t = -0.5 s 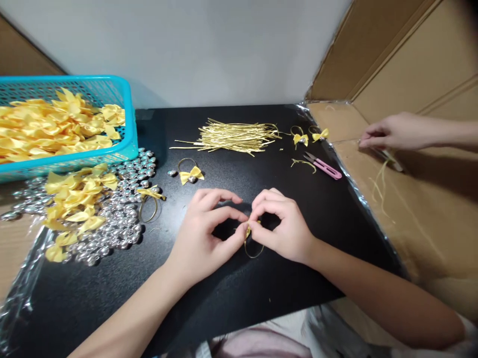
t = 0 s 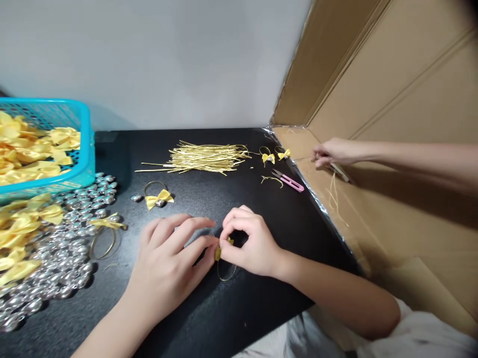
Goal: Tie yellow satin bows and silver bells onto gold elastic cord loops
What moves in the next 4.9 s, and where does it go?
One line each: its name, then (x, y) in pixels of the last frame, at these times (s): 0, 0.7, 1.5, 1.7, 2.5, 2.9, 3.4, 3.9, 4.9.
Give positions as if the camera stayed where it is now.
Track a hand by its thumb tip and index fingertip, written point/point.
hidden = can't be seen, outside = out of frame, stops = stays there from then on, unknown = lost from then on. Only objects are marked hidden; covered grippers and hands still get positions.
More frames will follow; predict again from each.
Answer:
yellow satin bow on gold cord loop: (220, 251) (214, 240) (221, 236) (211, 225) (197, 237) (201, 240) (198, 241) (201, 232) (193, 234)
left hand: (211, 244)/(214, 246) (198, 227)/(202, 234) (207, 236)/(203, 241) (194, 235)/(190, 236) (193, 217)/(187, 228) (200, 223)/(195, 233) (197, 221)/(192, 231) (193, 219)/(189, 229) (183, 216)/(179, 224)
right hand: (222, 241)/(225, 250) (227, 232)/(232, 236) (231, 223)/(235, 222) (240, 216)/(239, 207) (232, 212)/(235, 211) (221, 233)/(212, 219) (220, 231)/(216, 232) (217, 244)/(216, 234) (219, 245)/(228, 249)

